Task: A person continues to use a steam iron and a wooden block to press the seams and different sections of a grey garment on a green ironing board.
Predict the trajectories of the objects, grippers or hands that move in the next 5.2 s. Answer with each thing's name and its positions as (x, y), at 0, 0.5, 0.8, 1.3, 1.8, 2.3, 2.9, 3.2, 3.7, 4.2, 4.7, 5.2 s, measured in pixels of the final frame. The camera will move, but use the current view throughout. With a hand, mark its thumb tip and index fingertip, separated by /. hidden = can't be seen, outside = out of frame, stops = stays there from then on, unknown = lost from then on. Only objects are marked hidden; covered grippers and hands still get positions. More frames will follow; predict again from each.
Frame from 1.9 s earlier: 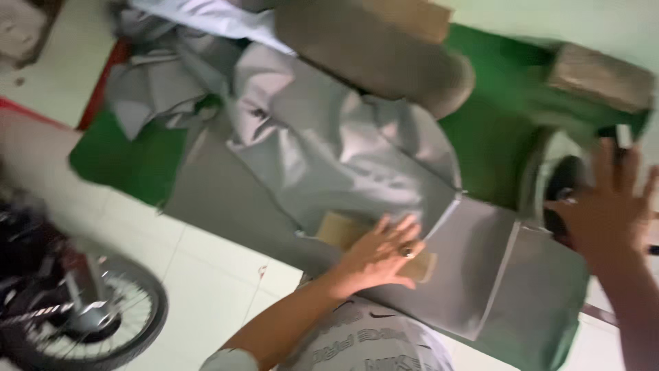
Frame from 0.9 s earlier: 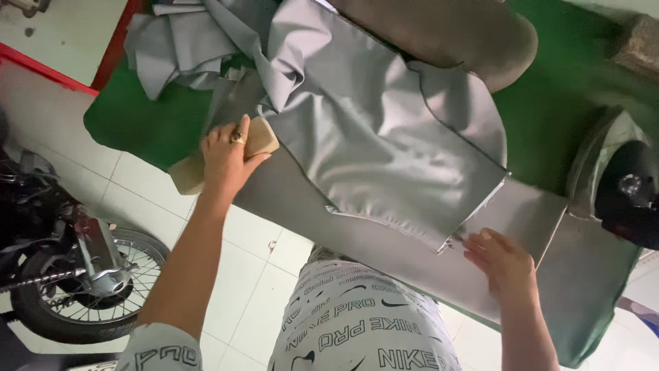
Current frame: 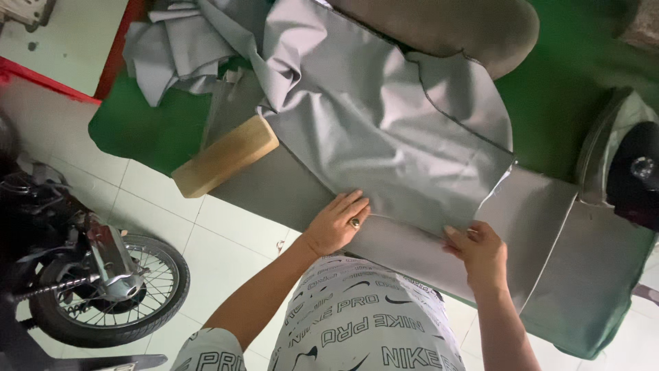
wooden block: (226, 157) (226, 157) (225, 153) (207, 148) stops
left hand: (363, 222)/(371, 213) (378, 242)/(385, 218) (248, 163)/(223, 128) (341, 212)/(337, 220) (355, 217)/(354, 217) (354, 217)/(352, 211) (363, 224)/(366, 220) (366, 220)/(365, 219) (367, 223)/(368, 221) (364, 255)/(373, 219) (373, 262)/(378, 217) (372, 263)/(379, 219)
right hand: (450, 236)/(462, 231) (434, 205)/(450, 178) (446, 207)/(474, 182) (383, 237)/(380, 220) (374, 252)/(376, 219) (373, 252)/(372, 223) (386, 234)/(386, 224) (386, 228)/(383, 225) (384, 241)/(386, 227) (383, 245)/(388, 223) (391, 241)/(394, 218) (430, 269)/(453, 236)

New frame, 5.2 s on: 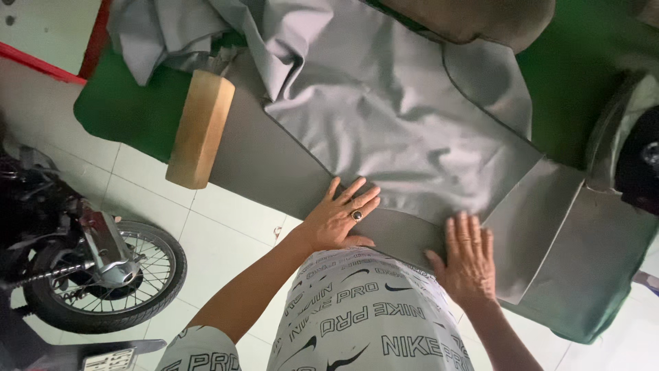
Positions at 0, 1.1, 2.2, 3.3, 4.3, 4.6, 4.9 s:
steam iron: (628, 146) (602, 204) (391, 223) (409, 235) (472, 258) (489, 267) (467, 249)
wooden block: (200, 129) (200, 129) (200, 129) (196, 127) (347, 194) (355, 194) (331, 188)
left hand: (373, 250)/(381, 205) (373, 250)/(384, 211) (318, 195)/(312, 175) (219, 122)/(180, 96) (362, 225)/(386, 193) (368, 225)/(393, 196) (353, 212)/(364, 176)
right hand: (431, 256)/(455, 222) (607, 191)/(610, 224) (367, 238)/(407, 228) (387, 240)/(429, 240) (437, 254)/(467, 265) (453, 265)/(481, 267) (423, 250)/(460, 257)

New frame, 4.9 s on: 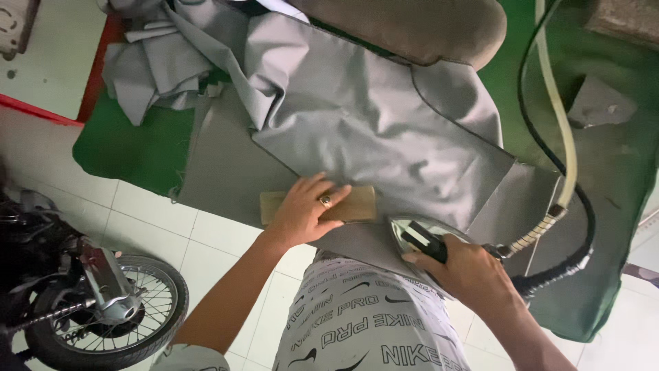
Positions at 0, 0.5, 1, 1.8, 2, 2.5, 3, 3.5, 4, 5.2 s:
steam iron: (445, 254) (385, 219) (427, 207) (398, 197) (411, 197) (425, 202) (402, 197) (443, 209) (462, 225) (504, 264)
wooden block: (319, 206) (289, 186) (288, 188) (289, 187) (289, 187) (291, 186) (289, 185) (289, 185) (314, 186) (325, 196)
left hand: (342, 227)/(348, 192) (318, 196)/(301, 160) (317, 196)/(300, 160) (320, 190)/(301, 160) (319, 190)/(300, 159) (319, 189)/(301, 159) (319, 189)/(299, 160) (321, 190)/(302, 159) (346, 202)/(338, 163) (349, 213)/(349, 176)
right hand: (408, 259)/(446, 263) (341, 224)/(380, 223) (401, 189)/(439, 197) (372, 212)/(383, 194) (392, 211)/(403, 198) (400, 215)/(410, 200) (384, 213)/(389, 197) (436, 221)/(448, 210) (452, 233)/(469, 223) (482, 262)/(507, 261)

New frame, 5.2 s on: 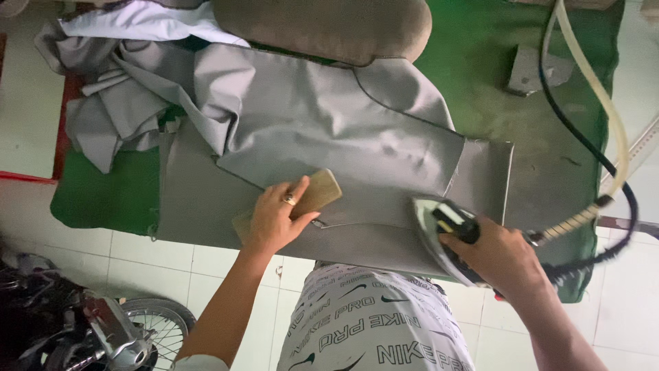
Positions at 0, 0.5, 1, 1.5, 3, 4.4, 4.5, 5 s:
steam iron: (463, 240) (361, 226) (379, 216) (443, 245) (570, 215) (533, 52) (530, 40) (530, 40)
wooden block: (288, 207) (250, 201) (251, 200) (296, 206) (420, 216) (432, 225) (429, 222) (405, 217)
left hand: (316, 218)/(306, 183) (278, 206)/(252, 177) (279, 203)/(254, 175) (320, 218)/(311, 179) (440, 251)/(464, 220) (462, 258)/(475, 217) (461, 242)/(458, 212) (343, 254)/(324, 214)
right hand: (441, 243)/(468, 237) (320, 247)/(350, 235) (342, 237)/(364, 223) (420, 249)/(442, 251) (574, 194)/(577, 225) unknown

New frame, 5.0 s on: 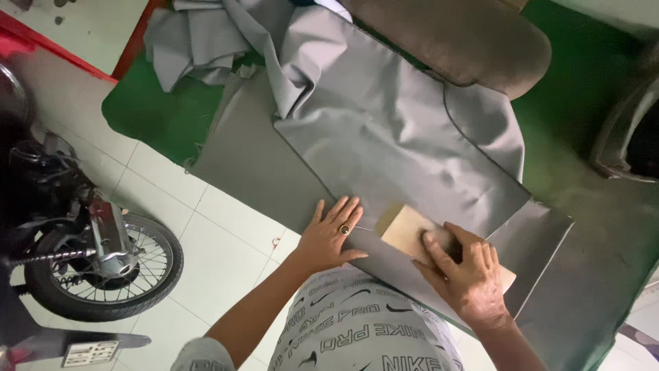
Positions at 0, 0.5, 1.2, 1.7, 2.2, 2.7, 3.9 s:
wooden block: (445, 250) (397, 224) (438, 235) (559, 280) (566, 291) stops
grey garment: (381, 126) (381, 126) (381, 126) (381, 126) (383, 130) (390, 123) (326, 191)
left hand: (366, 259)/(362, 213) (337, 234)/(318, 192) (368, 250)/(368, 212) (362, 244)/(367, 230) (364, 224)/(363, 220) (373, 193)/(377, 185) (396, 167)/(388, 151)
right hand: (418, 264)/(426, 239) (377, 237)/(372, 215) (414, 248)/(411, 223) (532, 278)/(578, 264) (432, 276)/(453, 261) (496, 245)/(496, 241) (425, 259)/(448, 260)

